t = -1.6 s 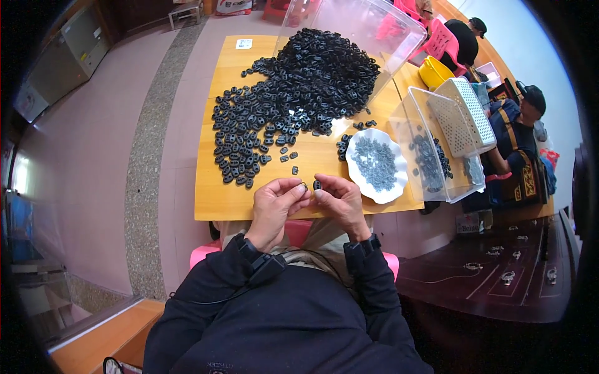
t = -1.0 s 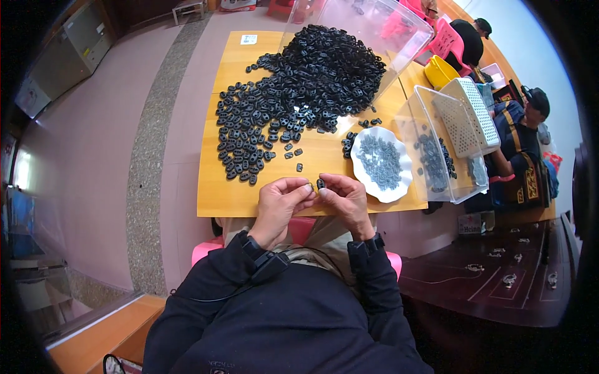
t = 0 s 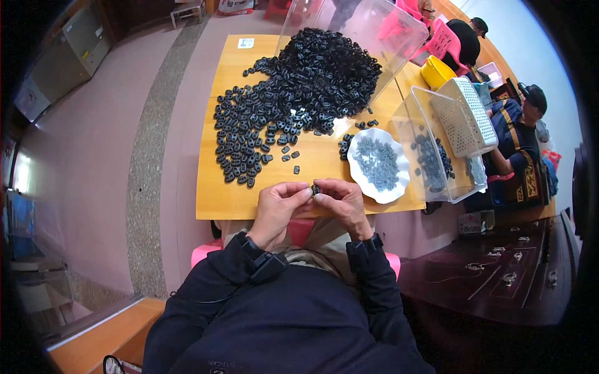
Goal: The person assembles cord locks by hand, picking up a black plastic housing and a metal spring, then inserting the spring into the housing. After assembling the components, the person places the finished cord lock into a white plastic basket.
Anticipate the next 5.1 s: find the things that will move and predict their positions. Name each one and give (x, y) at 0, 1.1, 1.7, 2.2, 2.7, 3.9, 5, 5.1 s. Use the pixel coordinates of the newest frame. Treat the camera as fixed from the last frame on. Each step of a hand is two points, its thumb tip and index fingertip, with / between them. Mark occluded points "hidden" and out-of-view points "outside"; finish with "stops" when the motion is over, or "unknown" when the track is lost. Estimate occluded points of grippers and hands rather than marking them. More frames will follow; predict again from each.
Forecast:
black plastic cord lock housing: (315, 189) (317, 191) (314, 194) (317, 198) (321, 202) (342, 154) hidden hidden
left hand: (307, 192)/(309, 188) (309, 190)/(314, 190) (309, 195)/(315, 197) (311, 195)/(316, 199) (314, 197)/(319, 202) (310, 195)/(313, 195) (304, 186)/(307, 184) (306, 188)/(309, 187)
right hand: (317, 197)/(314, 184) (318, 198)/(314, 184) (322, 208)/(317, 194) (322, 206)/(321, 195) (325, 208)/(324, 198) (344, 160)/(343, 150) (313, 186)/(313, 179) (314, 189)/(314, 182)

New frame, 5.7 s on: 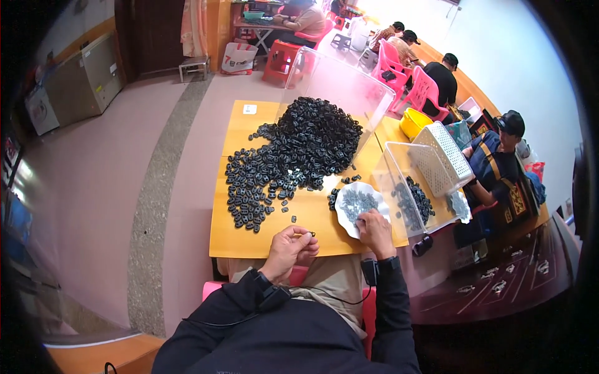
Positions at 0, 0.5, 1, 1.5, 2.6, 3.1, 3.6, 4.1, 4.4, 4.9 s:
small metal spring: hidden hidden hidden (367, 219) (320, 238) stops
left hand: (308, 234)/(309, 234) (306, 235)/(307, 236) (312, 242)/(310, 239) (312, 242)/(311, 240) (312, 240)/(319, 243) stops
right hand: (360, 223)/(362, 220) (360, 220)/(363, 220) (360, 220)/(360, 221) (363, 217)/(363, 213) (320, 236)/(324, 234) (318, 239)/(321, 237) (320, 239)/(322, 238) stops

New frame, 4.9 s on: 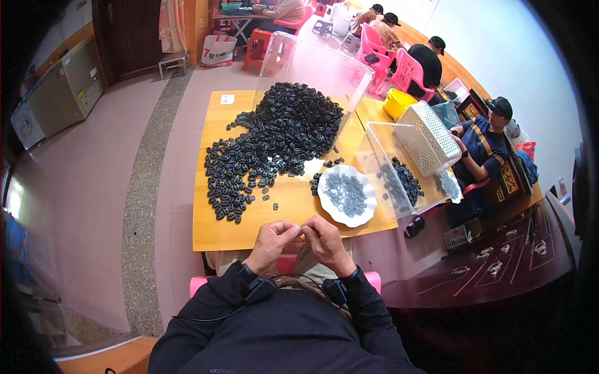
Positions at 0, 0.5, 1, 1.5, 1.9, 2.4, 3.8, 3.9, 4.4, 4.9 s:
small metal spring: (300, 228) (301, 227) (300, 226) (301, 228) (301, 228) (343, 202) hidden hidden hidden hidden
small metal spring: hidden hidden hidden hidden hidden hidden (354, 199) (354, 198) (318, 217) (304, 228)
right hand: (305, 229)/(308, 230) (303, 228)/(303, 229) (303, 226)/(304, 227) (305, 228)/(306, 228) (305, 228)/(308, 227) (345, 202)/(348, 201) (346, 196)/(346, 195) (346, 195)/(347, 193) (319, 217)/(318, 217) (307, 229)/(305, 228)

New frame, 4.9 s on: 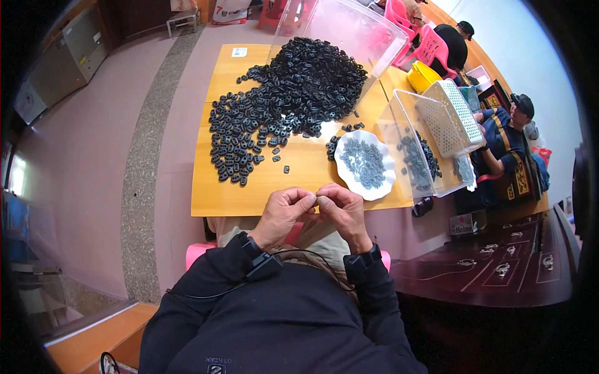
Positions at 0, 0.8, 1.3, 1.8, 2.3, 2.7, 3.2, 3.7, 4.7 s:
left hand: (312, 197)/(315, 200) (312, 197)/(317, 202) (313, 200)/(318, 200) (311, 197)/(315, 198) (313, 201)/(319, 203) (314, 201)/(319, 205) (317, 207)/(321, 209) stops
right hand: (321, 198)/(318, 197) (320, 199)/(319, 199) (319, 199)/(318, 198) (318, 200)/(319, 197) (320, 205)/(320, 201) (321, 206)/(321, 204) (324, 205)/(327, 207) stops

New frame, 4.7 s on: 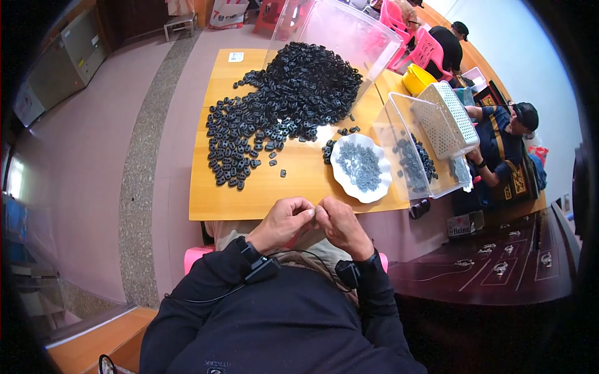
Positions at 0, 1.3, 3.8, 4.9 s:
left hand: (312, 211)/(315, 215) (303, 198)/(310, 202) unknown
right hand: (318, 211)/(324, 212) (312, 203)/(312, 197) (315, 199)/(313, 202) (314, 202)/(312, 202)

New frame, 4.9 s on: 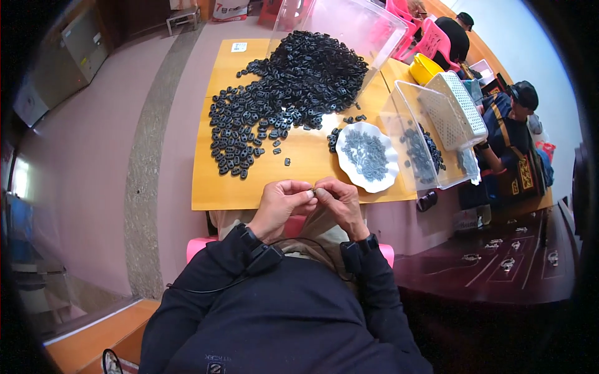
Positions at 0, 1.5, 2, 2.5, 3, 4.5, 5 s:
small black plastic plunger: (314, 191) (312, 189) (309, 179) (291, 170) (290, 169) (298, 176) (300, 178)
black plastic cord lock housing: hidden hidden hidden (284, 133) (295, 143) (309, 179) (310, 181)
left hand: (309, 192)/(311, 189) (307, 190)/(308, 186) (303, 182)/(305, 177) (285, 173)/(285, 169) (284, 172)/(284, 168) (293, 178)/(294, 174) (293, 179)/(294, 176)
right hand: (318, 191)/(316, 192) (317, 190)/(315, 192) (319, 179)/(314, 179) (289, 139)/(288, 133) (296, 145)/(296, 141) (310, 185)/(309, 175) (312, 187)/(310, 177)

